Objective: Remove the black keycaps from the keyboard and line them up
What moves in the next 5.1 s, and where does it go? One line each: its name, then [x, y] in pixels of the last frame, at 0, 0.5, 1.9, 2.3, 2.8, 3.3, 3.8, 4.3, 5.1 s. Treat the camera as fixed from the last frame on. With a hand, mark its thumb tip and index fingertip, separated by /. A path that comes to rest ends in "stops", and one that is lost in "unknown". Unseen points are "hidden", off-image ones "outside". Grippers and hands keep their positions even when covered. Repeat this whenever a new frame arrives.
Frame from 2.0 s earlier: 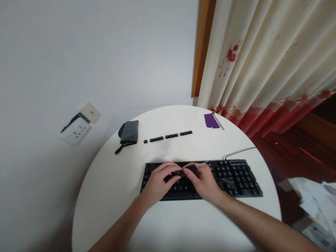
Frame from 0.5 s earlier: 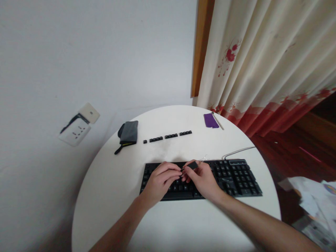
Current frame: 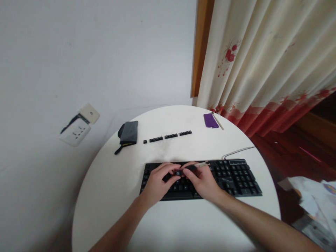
wire keycap puller with black handle: [192, 169] [193, 166] [189, 172] [194, 161] [201, 127] [200, 128] [199, 128] [200, 128] [215, 123]
black keycap: [178, 173] [179, 174] [180, 172] [185, 162] [196, 130] stops
left hand: [178, 176]/[180, 167] [178, 175]/[180, 174] [179, 175]/[179, 173] [170, 170]/[175, 167] [167, 170]/[175, 169] [169, 171]/[176, 171] [169, 170]/[176, 171] [172, 173]/[179, 173] [171, 172]/[178, 172]
right hand: [184, 170]/[180, 171] [186, 166]/[182, 168] [183, 177]/[179, 173] [186, 166]/[184, 164] [197, 132]/[196, 130] [196, 134]/[195, 131] [196, 134]/[195, 131] [196, 134]/[195, 131] [217, 118]/[210, 123]

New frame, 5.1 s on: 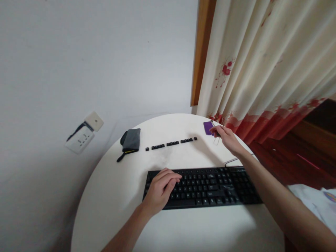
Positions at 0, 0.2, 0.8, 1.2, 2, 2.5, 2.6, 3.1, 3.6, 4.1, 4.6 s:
wire keycap puller with black handle: [216, 132] [231, 151] [233, 163] [229, 161] [219, 148] [193, 170] [192, 171] [192, 170] [192, 170] [197, 167] [189, 177]
black keycap: hidden hidden hidden hidden [210, 162] [184, 181] [183, 182] [182, 181] [183, 184] [181, 180] [181, 181]
left hand: [175, 179]/[181, 179] [175, 179]/[182, 179] [175, 178]/[182, 180] [175, 179]/[182, 180] [179, 182]/[184, 179] [184, 188]/[183, 180] [183, 186]/[183, 180] stops
right hand: [217, 127]/[211, 131] [230, 142]/[222, 145] [224, 164]/[225, 169] [221, 162]/[223, 167] [214, 148]/[213, 156] [189, 171]/[186, 177] [187, 172]/[185, 178] [188, 172]/[186, 179] [187, 171]/[187, 180] [193, 167]/[189, 172] [184, 184]/[184, 185]

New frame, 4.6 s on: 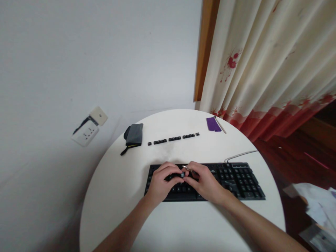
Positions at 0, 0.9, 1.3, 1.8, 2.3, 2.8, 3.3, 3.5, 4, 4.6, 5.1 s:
wire keycap puller with black handle: [190, 171] [209, 129] [207, 130] [206, 130] [206, 130] [207, 130] [202, 131] [202, 131] [207, 130] [206, 130] [218, 124]
black keycap: [182, 175] [203, 133] stops
left hand: [183, 177]/[181, 174] [170, 170]/[179, 169] stops
right hand: [185, 178]/[185, 178] [205, 134]/[204, 133] [203, 136]/[202, 132] [202, 136]/[201, 133] [202, 136]/[201, 133] [203, 136]/[201, 131] [203, 137]/[197, 133] [203, 137]/[197, 133] [206, 135]/[204, 134] [205, 135]/[203, 135] [214, 124]/[210, 128]

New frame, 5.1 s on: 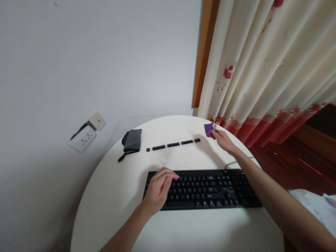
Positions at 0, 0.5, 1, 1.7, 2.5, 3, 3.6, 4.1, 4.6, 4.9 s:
wire keycap puller with black handle: [215, 130] [239, 159] [231, 162] [229, 151] [192, 172] [191, 174] [192, 171] [195, 170] [189, 179] [203, 153]
black keycap: hidden hidden hidden [223, 164] [182, 183] [181, 183] [183, 187] [180, 180] [182, 181] [193, 156]
left hand: [170, 178]/[178, 180] [171, 177]/[178, 180] [172, 177]/[179, 180] [177, 179]/[182, 183] [181, 184]/[181, 179] [182, 186]/[182, 183] [183, 187]/[186, 186] [180, 182]/[181, 178] [183, 185]/[180, 181] [175, 177]/[178, 175]
right hand: [212, 131]/[207, 135] [232, 161]/[231, 163] [225, 164]/[225, 169] [223, 152]/[222, 159] [185, 174]/[184, 182] [185, 177]/[185, 185] [186, 173]/[185, 182] [191, 171]/[187, 174] [183, 185]/[182, 185] [194, 157]/[193, 156]

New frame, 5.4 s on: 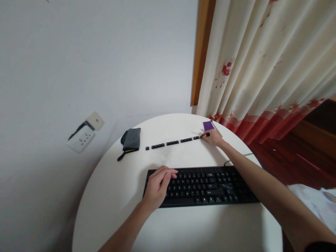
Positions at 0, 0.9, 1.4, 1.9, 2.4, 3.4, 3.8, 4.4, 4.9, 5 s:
wire keycap puller with black handle: [207, 134] [205, 134] [205, 134] [212, 131] [215, 142] [162, 182] [156, 191] [166, 167] [175, 160] [176, 159]
black keycap: hidden hidden hidden hidden [136, 199] [136, 199] [140, 194] [144, 188] [156, 171] [157, 171]
left hand: [170, 173]/[177, 174] [170, 174]/[177, 175] [171, 173]/[178, 176] [159, 163]/[165, 164] [151, 167]/[150, 177] [156, 187]/[156, 189] [155, 188]/[154, 191] [157, 174]/[158, 178] [168, 172]/[167, 167] [168, 172]/[168, 166]
right hand: [203, 138]/[202, 136] [202, 139]/[201, 136] [202, 139]/[201, 136] [207, 133]/[206, 132] [212, 139]/[206, 139] [154, 185]/[156, 192] [151, 198]/[151, 203] [162, 168]/[161, 180] [171, 160]/[168, 167] [172, 159]/[168, 167]

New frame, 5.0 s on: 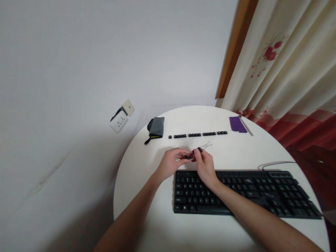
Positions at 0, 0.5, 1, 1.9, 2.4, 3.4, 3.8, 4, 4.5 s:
black keycap: [187, 157] [191, 157] [179, 147] [171, 144] [171, 141] stops
left hand: [190, 161]/[190, 155] [190, 159]/[192, 156] [177, 148]/[175, 145] [169, 144]/[167, 142] [170, 142]/[168, 141] stops

